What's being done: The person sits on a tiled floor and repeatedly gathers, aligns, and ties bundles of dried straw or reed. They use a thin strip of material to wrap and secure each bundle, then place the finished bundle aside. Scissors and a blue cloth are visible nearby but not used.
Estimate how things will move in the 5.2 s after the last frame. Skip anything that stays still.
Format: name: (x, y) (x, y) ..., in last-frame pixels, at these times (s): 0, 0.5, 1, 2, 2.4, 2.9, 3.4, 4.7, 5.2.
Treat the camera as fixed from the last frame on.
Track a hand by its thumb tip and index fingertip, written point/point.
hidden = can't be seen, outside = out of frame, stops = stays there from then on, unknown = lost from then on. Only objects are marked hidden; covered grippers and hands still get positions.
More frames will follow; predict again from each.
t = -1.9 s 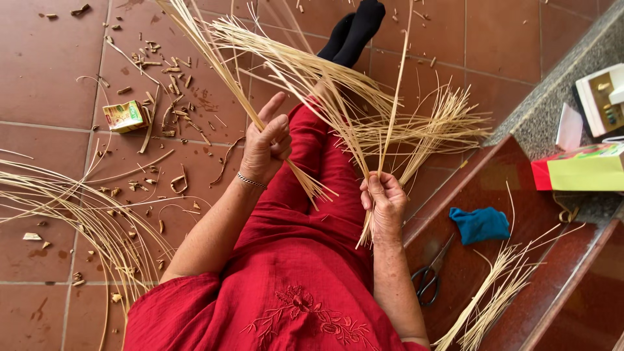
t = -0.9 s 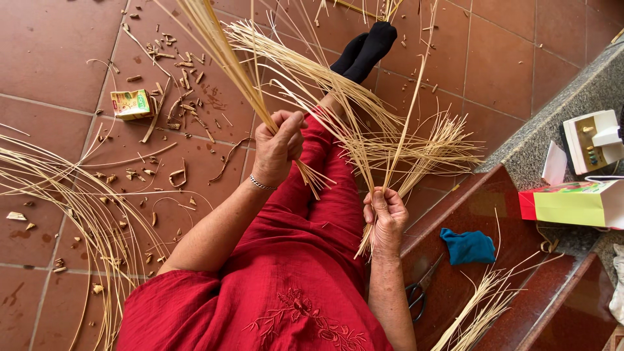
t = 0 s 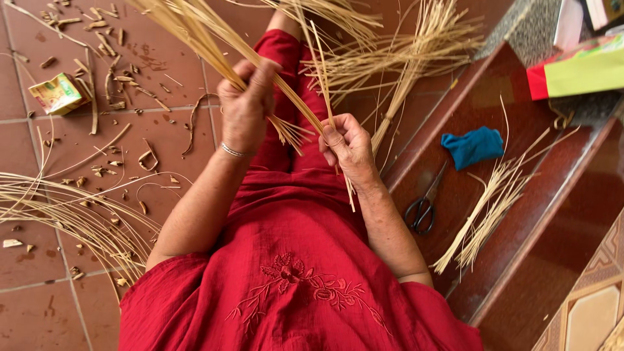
bundle of pale straw strips: (226, 70) (190, 49) (274, 106) (294, 77) (242, 54) (240, 47) (252, 52) (277, 61) (279, 60)
few short straw strands: (329, 107) (442, 150) (522, 253) hidden hidden hidden hidden hidden hidden
left hand: (267, 67)/(277, 74) (222, 34)/(228, 41) (257, 67)/(258, 77) (331, 104)/(343, 101) (291, 81)/(297, 75) (303, 72)/(304, 67) (301, 74)/(303, 72) (310, 84)/(319, 95) (314, 86)/(319, 94)
right hand: (328, 127)/(324, 128) (434, 160)/(431, 162) (521, 254)/(522, 247) (340, 148)/(335, 140) (360, 124)/(351, 122) (354, 124)/(344, 128) (348, 127)/(338, 124) (321, 125)/(328, 112) (325, 112)/(324, 108)

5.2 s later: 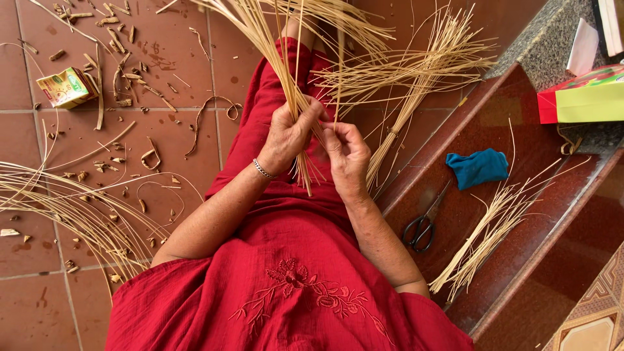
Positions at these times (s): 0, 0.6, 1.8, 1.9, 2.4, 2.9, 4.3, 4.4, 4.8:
bundle of pale straw strips: (283, 76) (257, 102) (251, 94) (249, 89) (262, 43) (239, 76) (308, 150) (307, 157) (295, 163)
single thin straw strand: (337, 102) (478, 168) hidden hidden hidden hidden hidden hidden hidden
left hand: (316, 105)/(321, 112) (262, 85)/(276, 97) (263, 84)/(278, 79) (267, 86)/(281, 83) (314, 79)/(314, 70) (224, 41)/(233, 46) (299, 161)/(302, 124) (301, 165)/(305, 149) (293, 167)/(294, 163)
right hand: (325, 131)/(325, 126) (463, 191)/(460, 181) (388, 164)/(382, 148) (366, 165)/(373, 139) (324, 128)/(323, 126) (339, 147)/(341, 140) (329, 158)/(335, 157) (330, 164)/(336, 162) (425, 154)/(397, 137)

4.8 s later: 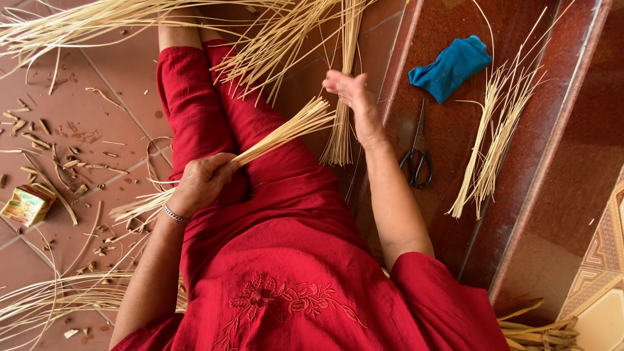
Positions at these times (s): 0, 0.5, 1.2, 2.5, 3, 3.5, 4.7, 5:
bundle of pale straw strips: (237, 161) (237, 162) (245, 185) (226, 164) (230, 165) stops
left hand: (236, 166)/(238, 160) (237, 166)/(237, 159) (240, 192)/(235, 188) (224, 169)/(228, 167) (228, 171)/(230, 169) stops
right hand: (361, 79)/(330, 74) (346, 90)/(325, 83) (258, 183)/(260, 184) (479, 180)/(484, 176) (474, 168)/(478, 161) (494, 162)/(497, 162) (463, 161)/(465, 160) (469, 158)/(470, 162)

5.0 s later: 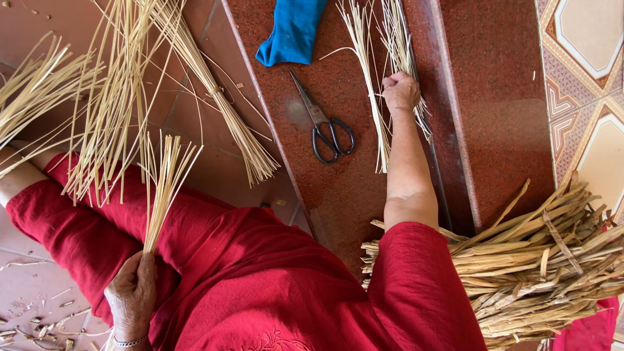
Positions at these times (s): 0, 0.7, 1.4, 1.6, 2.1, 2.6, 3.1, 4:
bundle of pale straw strips: (148, 250) (150, 249) (118, 238) (118, 239) (107, 237) (121, 246) (132, 251) (83, 237)
thin straw tying strip: hidden (389, 96) (214, 145) (143, 209) (120, 238) (121, 231) (139, 230) (92, 252)
left hand: (148, 256)/(148, 251) (148, 255)/(147, 251) (117, 242)/(117, 233) (117, 240)/(109, 238) (105, 232)/(108, 233) (135, 229)/(138, 230) (138, 239)/(121, 235) (69, 248)/(92, 244)
right hand: (382, 77)/(386, 80) (400, 71)/(399, 66) (252, 143)/(248, 143) (183, 199)/(177, 198) (147, 242)/(133, 239) (93, 231)/(88, 233) (137, 215)/(135, 213) (103, 258)/(74, 243)

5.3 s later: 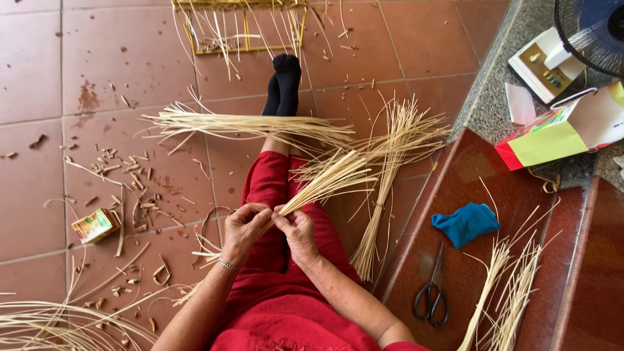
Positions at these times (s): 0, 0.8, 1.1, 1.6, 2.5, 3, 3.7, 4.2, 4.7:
bundle of pale straw strips: (281, 212) (272, 216) (269, 220) (268, 223) (266, 223) (263, 225) (267, 214) (271, 218) (272, 228)
left hand: (268, 210)/(270, 207) (246, 222)/(250, 214) (245, 227)/(248, 219) (246, 217)/(247, 212) (250, 233)/(247, 230) (247, 221)/(244, 213) (258, 219)/(249, 221) (257, 222)/(245, 225) (266, 244)/(257, 247)
right hand: (275, 214)/(275, 208) (266, 216)/(268, 210) (267, 216)/(268, 211) (264, 217)/(265, 213) (262, 216)/(264, 211) (261, 216)/(263, 211) (265, 215)/(260, 209) (264, 221)/(262, 213) (263, 226)/(270, 219)

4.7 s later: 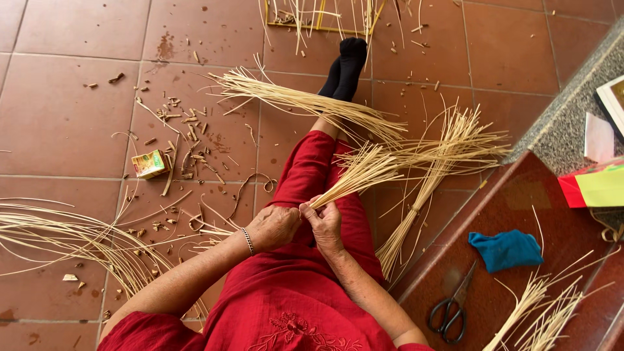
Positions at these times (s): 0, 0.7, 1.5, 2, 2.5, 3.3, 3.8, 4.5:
bundle of pale straw strips: (307, 208) (294, 222) (554, 344) (495, 347) (516, 333) stops
loose bunch of straw strips: (434, 154) (434, 154) (434, 154) (434, 154) (434, 154) (434, 154) (434, 154) (468, 111)
left hand: (300, 221)/(291, 222) (278, 222)/(283, 219) (316, 219)/(322, 215) (311, 213)/(317, 213) (323, 201)/(330, 198) (328, 186)/(335, 182) (369, 151)/(361, 138) (386, 193)/(388, 178)
right hand: (301, 203)/(310, 199) (307, 239)/(317, 221) outside outside (412, 221)/(415, 219) (379, 201)/(380, 198) (395, 174)/(372, 184) (389, 170)/(381, 176)

